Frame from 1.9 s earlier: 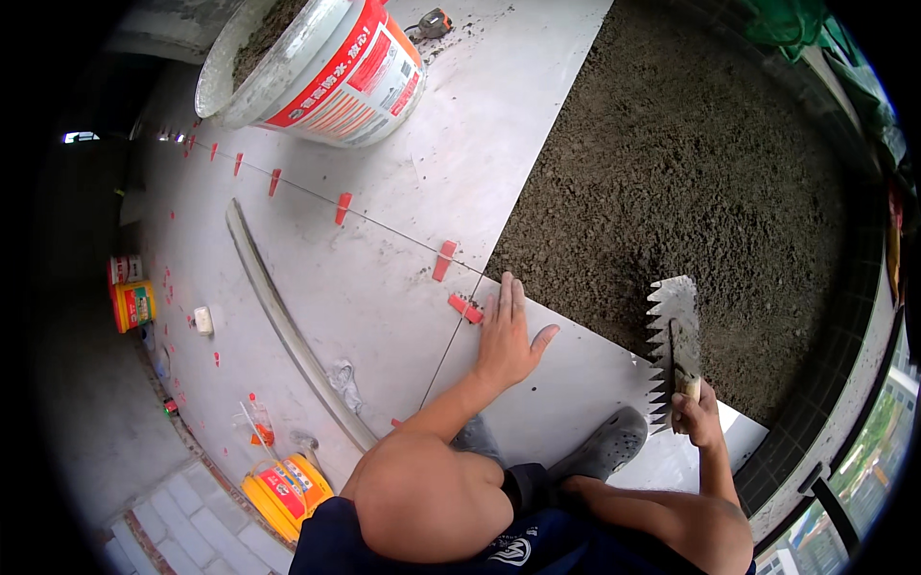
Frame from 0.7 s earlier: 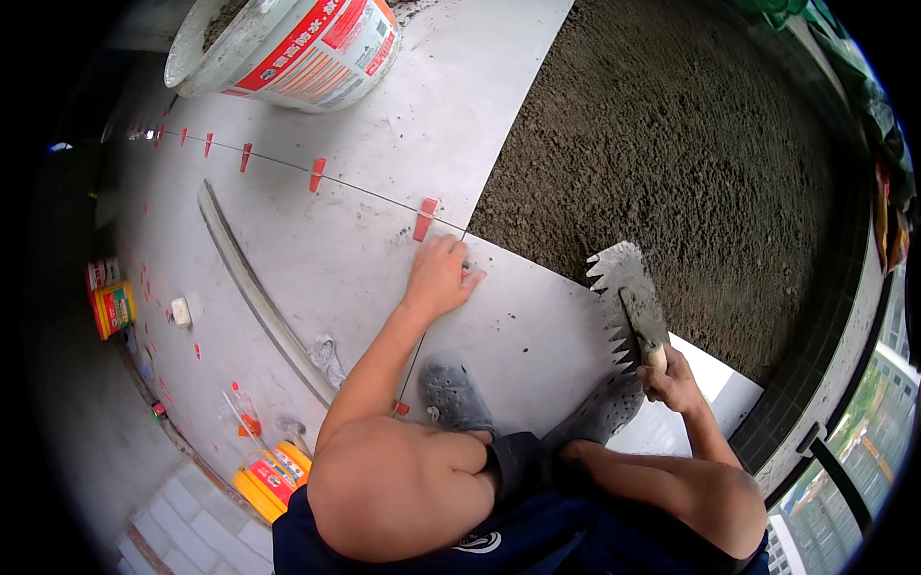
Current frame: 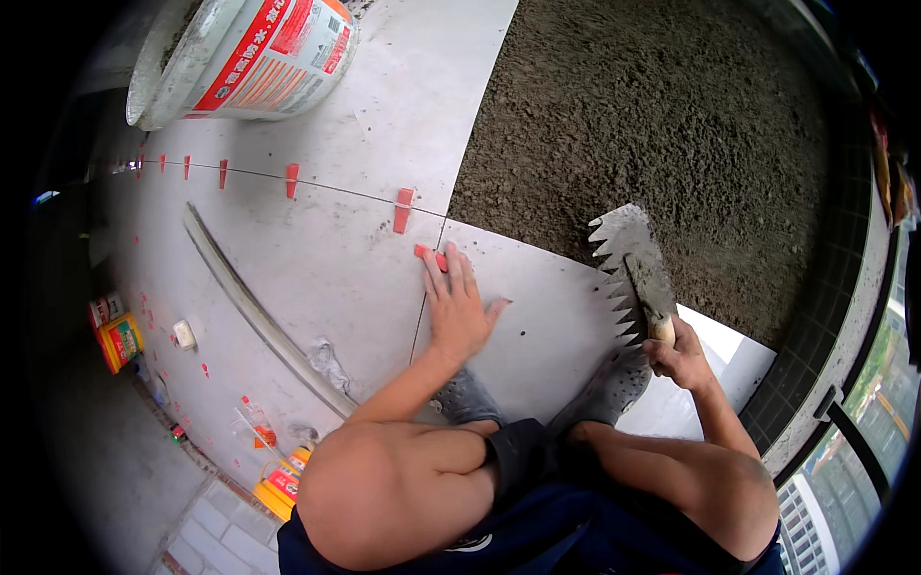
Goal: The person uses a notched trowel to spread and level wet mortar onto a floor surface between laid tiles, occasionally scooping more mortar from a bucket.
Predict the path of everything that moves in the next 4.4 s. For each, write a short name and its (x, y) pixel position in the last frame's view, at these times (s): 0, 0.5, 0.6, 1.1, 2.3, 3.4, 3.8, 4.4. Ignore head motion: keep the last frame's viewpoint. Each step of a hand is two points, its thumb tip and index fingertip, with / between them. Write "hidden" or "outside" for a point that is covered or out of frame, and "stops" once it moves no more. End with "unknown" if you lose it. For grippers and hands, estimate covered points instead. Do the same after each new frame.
notched steel trowel with wooden handle: (638, 276) (647, 270) (647, 269) (674, 258) (774, 303) (745, 271) (611, 237) outside
left hand: (494, 292)/(460, 257) (536, 288)/(489, 243) (546, 283)/(502, 235) (544, 282)/(572, 239) (389, 177)/(368, 152) (397, 181)/(371, 154) (400, 186)/(375, 164) (426, 224)/(380, 202)
right hand: (647, 344)/(650, 337) (653, 336)/(660, 329) (654, 333)/(660, 326) (674, 324)/(678, 317) (760, 304)/(759, 309) (750, 304)/(755, 300) (662, 287)/(670, 268) unknown

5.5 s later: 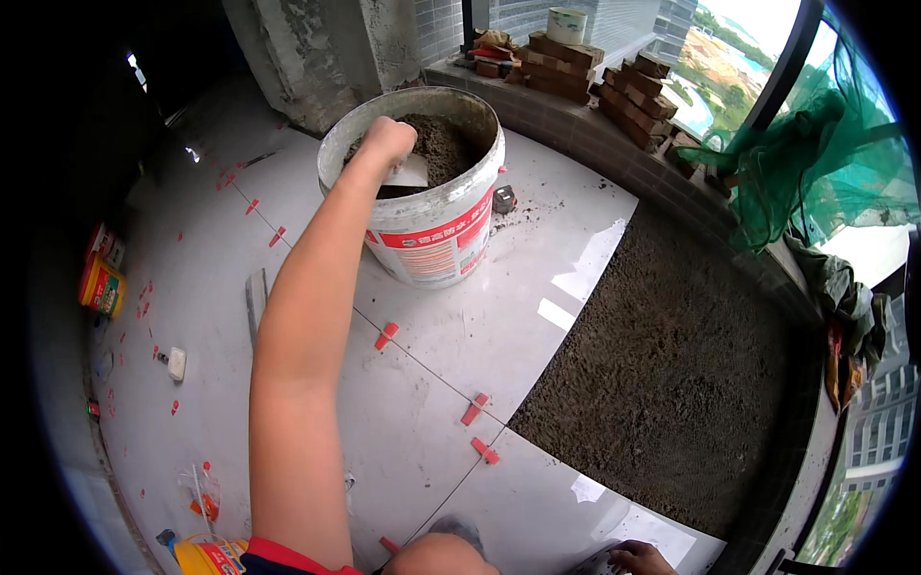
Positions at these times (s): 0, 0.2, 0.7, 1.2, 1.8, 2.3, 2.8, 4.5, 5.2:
notched steel trowel with wooden handle: (401, 170) (411, 138) (434, 171) (429, 171) (381, 161) hidden hidden (709, 255) (725, 510)
left hand: (415, 141)/(410, 143) (418, 104)/(412, 109) (427, 138)/(419, 151) (411, 166)/(402, 161) (412, 423)/(390, 404) (508, 544)/(501, 539) (705, 480)/(712, 472) (708, 220)/(692, 207) (720, 517)/(714, 507)
right hand: (629, 550)/(622, 552) (641, 543)/(633, 545) (641, 528)/(635, 529) (638, 522)/(631, 519) (581, 557)/(578, 559) (708, 515)/(702, 513) outside (607, 556)/(599, 552) (613, 551)/(612, 550)

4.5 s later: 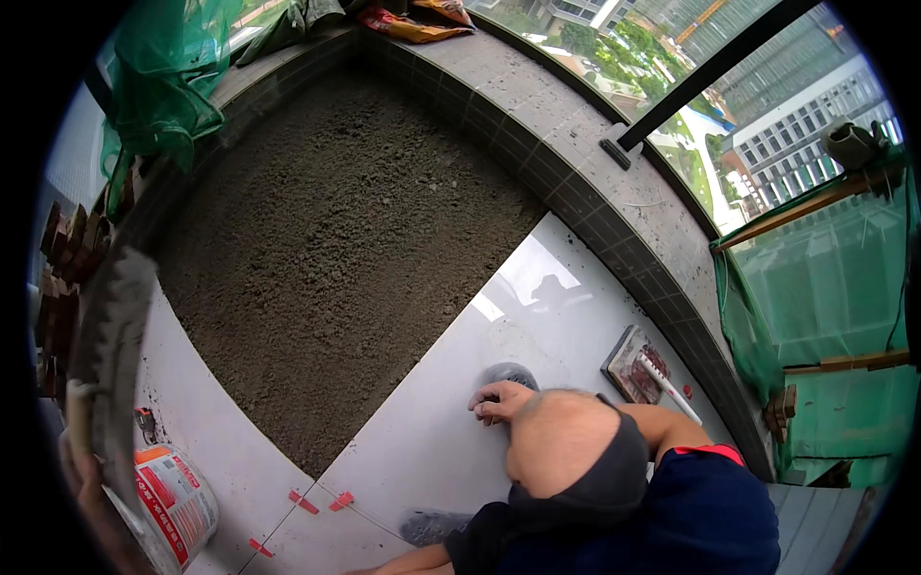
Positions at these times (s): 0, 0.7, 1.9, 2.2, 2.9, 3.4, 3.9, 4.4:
notched steel trowel with wooden handle: (112, 359) (472, 242) (434, 319) (419, 339) (334, 396) outside outside outside
left hand: (77, 448)/(77, 424) (471, 262)/(457, 264) (443, 345)/(423, 337) (426, 370)/(407, 361) (358, 443)/(332, 433) outside outside outside
right hand: (476, 410)/(473, 411) (475, 398)/(475, 395) (526, 314)/(521, 295) (555, 246)/(536, 219) (564, 229)/(557, 226) (501, 226)/(508, 225) (139, 547)/(123, 539) (148, 499)/(145, 502)

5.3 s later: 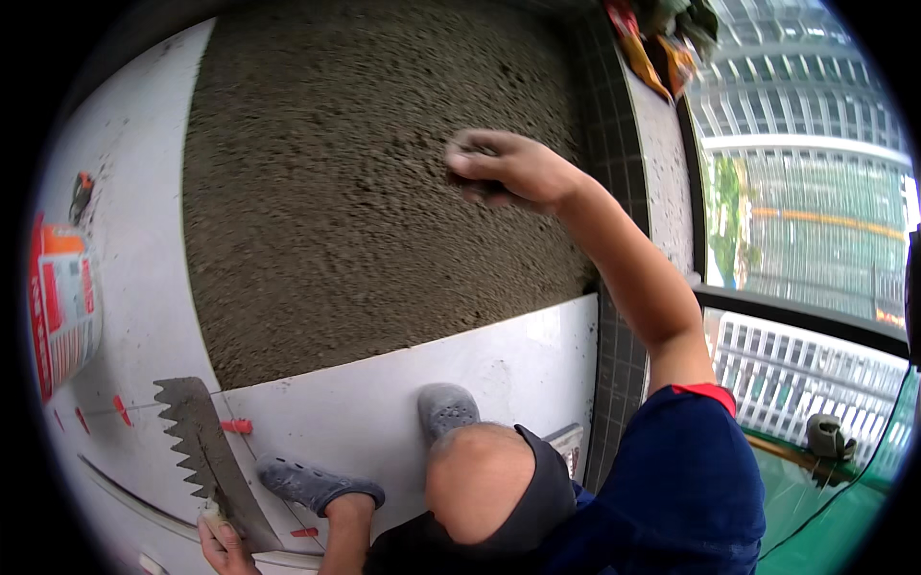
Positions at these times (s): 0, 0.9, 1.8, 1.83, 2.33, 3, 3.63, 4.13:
notched steel trowel with wooden handle: (210, 463) (219, 406) (584, 300) (586, 299) (579, 294) (578, 294) (517, 303) (370, 339)
left hand: (221, 522)/(218, 508) (215, 478)/(204, 459) (584, 316)/(559, 310) (585, 315)/(561, 308) (576, 312)/(558, 301) (577, 313)/(559, 303) (508, 334)/(494, 315) (361, 386)/(352, 350)
right hand: (452, 158)/(452, 170) (567, 336)/(590, 348) (531, 384)/(558, 371) (530, 384)/(558, 371) (531, 384)/(559, 370) (531, 385)/(559, 370) (535, 383)/(562, 368) (543, 354)/(556, 339)

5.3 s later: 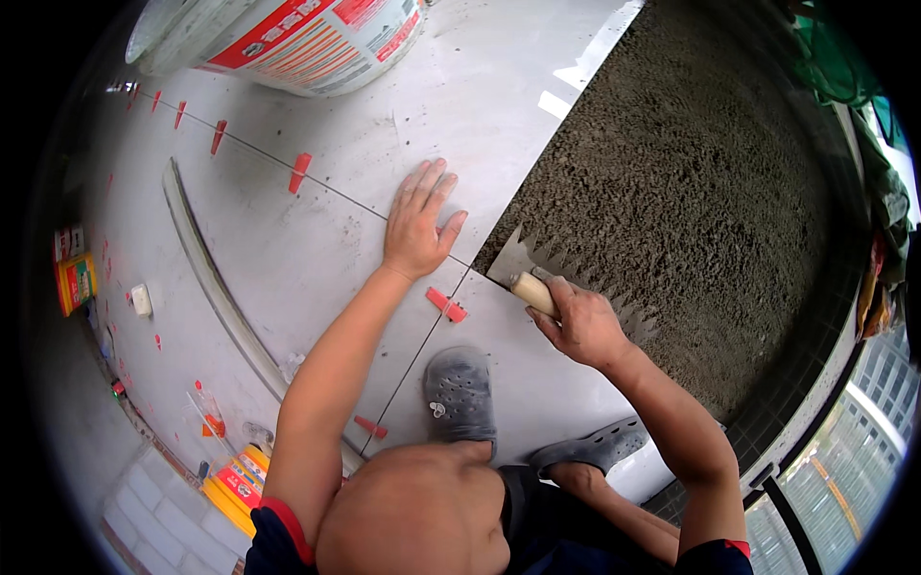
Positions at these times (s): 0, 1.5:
notched steel trowel with wooden handle: (561, 289) (702, 243)
left hand: (461, 213)/(453, 177) (453, 169)/(424, 134)
right hand: (537, 313)/(550, 289) (710, 232)/(714, 228)

